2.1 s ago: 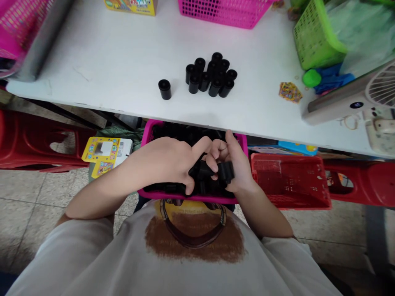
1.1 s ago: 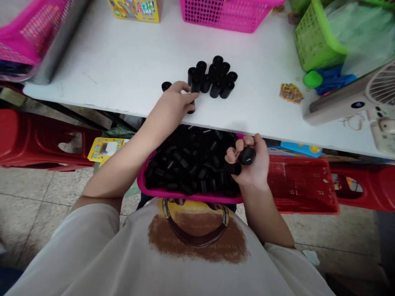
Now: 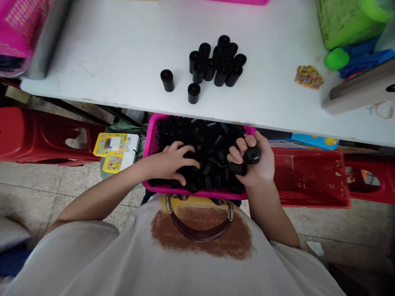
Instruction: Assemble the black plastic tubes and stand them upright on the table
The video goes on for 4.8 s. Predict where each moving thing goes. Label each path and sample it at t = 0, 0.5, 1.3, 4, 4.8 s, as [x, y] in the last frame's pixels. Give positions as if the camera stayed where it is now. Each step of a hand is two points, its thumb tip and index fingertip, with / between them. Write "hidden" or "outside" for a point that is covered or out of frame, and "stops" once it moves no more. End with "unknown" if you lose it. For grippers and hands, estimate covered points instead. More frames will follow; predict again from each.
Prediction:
black plastic tube: [252, 155] [238, 162] [209, 163] [246, 94] [246, 94]
black plastic tube: hidden hidden hidden [193, 169] [181, 118]
left hand: [184, 180]/[197, 168] [195, 169]/[203, 158] [211, 173]/[204, 169] [206, 177]/[196, 161] [206, 128]/[190, 101]
right hand: [254, 126]/[253, 148] [269, 123]/[238, 155] [216, 163]/[200, 153] [189, 139]/[185, 150] [231, 144]/[220, 138]

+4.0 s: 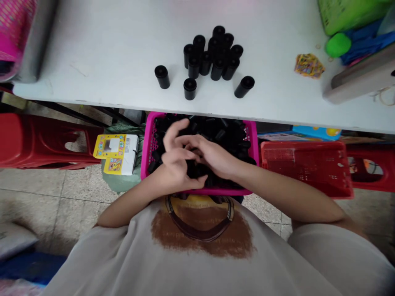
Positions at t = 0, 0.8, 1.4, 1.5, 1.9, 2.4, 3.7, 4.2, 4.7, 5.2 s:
black plastic tube: [193, 167] [178, 114] [177, 91] stops
black plastic tube: hidden [225, 144] [219, 157] [219, 157] [215, 153] [233, 149] [230, 152] [224, 155] [246, 122] [264, 93]
black plastic tube: hidden hidden hidden hidden [172, 157] [170, 153] [206, 147] [202, 153] [184, 150] [164, 153]
left hand: [206, 174]/[195, 158] [204, 124]/[187, 95] [182, 152]/[185, 137] [172, 175]/[177, 164] [170, 162]/[174, 152] [175, 158]/[179, 147] [227, 161]/[217, 148] [222, 165]/[212, 153] [199, 156]/[193, 138] [171, 160]/[171, 144]
right hand: [187, 136]/[184, 148] [231, 139]/[219, 133] [232, 151]/[219, 145] [232, 152]/[218, 146] [232, 148]/[219, 140] [247, 144]/[238, 135] [231, 159]/[234, 142] [224, 163]/[232, 148] [238, 128]/[241, 113] [229, 135]/[216, 131]

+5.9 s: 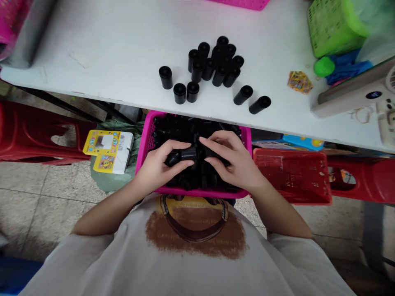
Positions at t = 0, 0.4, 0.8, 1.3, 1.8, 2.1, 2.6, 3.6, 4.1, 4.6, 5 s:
black plastic tube: [208, 151] [205, 151] [216, 124] [226, 99] stops
black plastic tube: [173, 158] [172, 156] [164, 148] [167, 144] [181, 146] [187, 151] [191, 156] [213, 97] stops
black plastic tube: hidden hidden hidden hidden hidden hidden hidden [227, 141] [219, 153] [201, 162] [252, 119]
left hand: [192, 161]/[187, 147] [192, 162]/[190, 148] [186, 155]/[172, 120] [177, 150]/[165, 138] [189, 153]/[186, 138] [194, 158]/[193, 147] [195, 165]/[198, 150] [226, 100]/[231, 63] unknown
right hand: [207, 157]/[196, 139] [203, 159]/[192, 138] [197, 145]/[185, 129] [223, 107]/[231, 90] [222, 142]/[230, 142] [212, 162]/[205, 143] [205, 172]/[198, 153] [217, 143]/[221, 139] [214, 163]/[209, 147] [195, 171]/[191, 157] [237, 128]/[248, 111]

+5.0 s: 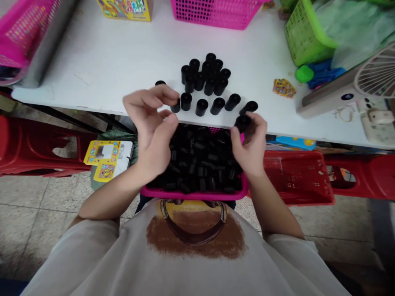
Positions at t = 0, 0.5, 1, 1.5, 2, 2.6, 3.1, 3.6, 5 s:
black plastic tube: [160, 86] [160, 86] [184, 83] stops
black plastic tube: [186, 101] [186, 101] [200, 94] stops
black plastic tube: [233, 102] [233, 102] [223, 88] hidden hidden hidden hidden hidden hidden
black plastic tube: [175, 105] [175, 105] [190, 93] stops
black plastic tube: [249, 108] [249, 108] [230, 90] stops
black plastic tube: [201, 107] [201, 107] [211, 96] stops
black plastic tube: [242, 123] [235, 112] [222, 98] stops
black plastic tube: hidden hidden hidden hidden [236, 157] [235, 148] [209, 159] [204, 160] [200, 164]
black plastic tube: hidden hidden hidden hidden [222, 176] [192, 159] [193, 165] [193, 165] [190, 163]
left hand: [172, 119]/[164, 108] [175, 113]/[156, 67] [205, 111]/[193, 67] [231, 187]/[217, 166] [223, 185]/[225, 171] [206, 168]/[206, 151] [203, 170]/[201, 159] [201, 168]/[200, 159] [192, 168]/[192, 157]
right hand: [229, 132]/[237, 116] [220, 122]/[251, 90] [208, 110]/[229, 63] [229, 177]/[224, 166] [236, 162]/[234, 149] [244, 139]/[231, 138] [214, 165]/[210, 152] [210, 161]/[201, 151] [201, 168]/[196, 159]

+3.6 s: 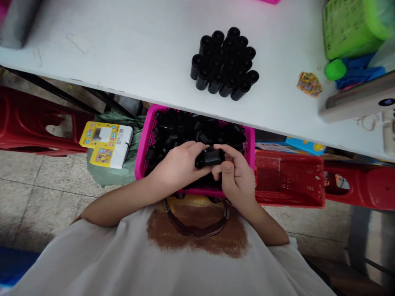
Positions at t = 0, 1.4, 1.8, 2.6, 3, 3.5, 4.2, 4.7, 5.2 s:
black plastic tube: [214, 156] [209, 161] [205, 152] [254, 95] stops
black plastic tube: [200, 160] [197, 158] [197, 169] [212, 148] [222, 157] [227, 166] [187, 70] stops
black plastic tube: hidden hidden hidden hidden hidden hidden hidden [219, 172] [221, 157]
left hand: [207, 165]/[207, 154] [198, 163]/[200, 152] [203, 180]/[203, 159] [216, 157]/[215, 135] [225, 165]/[232, 149] [228, 167]/[238, 160] [219, 127]/[220, 111] [209, 169]/[209, 165] [215, 157]/[213, 140]
right hand: [222, 159]/[212, 146] [210, 166]/[205, 155] [203, 173]/[189, 159] [231, 155]/[317, 92] [207, 191]/[259, 131] [246, 149]/[251, 123] [223, 179]/[222, 174] [206, 175]/[211, 166] [212, 167]/[215, 151]

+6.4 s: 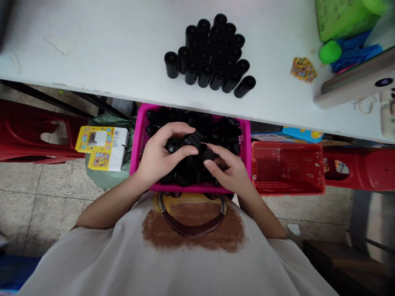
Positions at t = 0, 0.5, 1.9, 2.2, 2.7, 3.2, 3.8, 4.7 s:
black plastic tube: [193, 141] [205, 157] [213, 92] stops
black plastic tube: [207, 154] [218, 172] [234, 154] [235, 151] [226, 157] [212, 164] [266, 95] [266, 95]
black plastic tube: hidden hidden hidden hidden [197, 158] [194, 161] [173, 142] [162, 143]
left hand: [200, 150]/[191, 131] [208, 164]/[219, 144] [200, 166]/[200, 160] [206, 163]/[213, 152] [217, 177]/[207, 153] [217, 177]/[208, 157] [184, 148]/[172, 131] [173, 149]/[162, 139]
right hand: [205, 162]/[199, 146] [210, 161]/[206, 144] [234, 156]/[240, 142] [225, 156]/[231, 141] [223, 165]/[223, 148] [207, 174]/[199, 162] [257, 114]/[254, 103] [231, 156]/[238, 152]

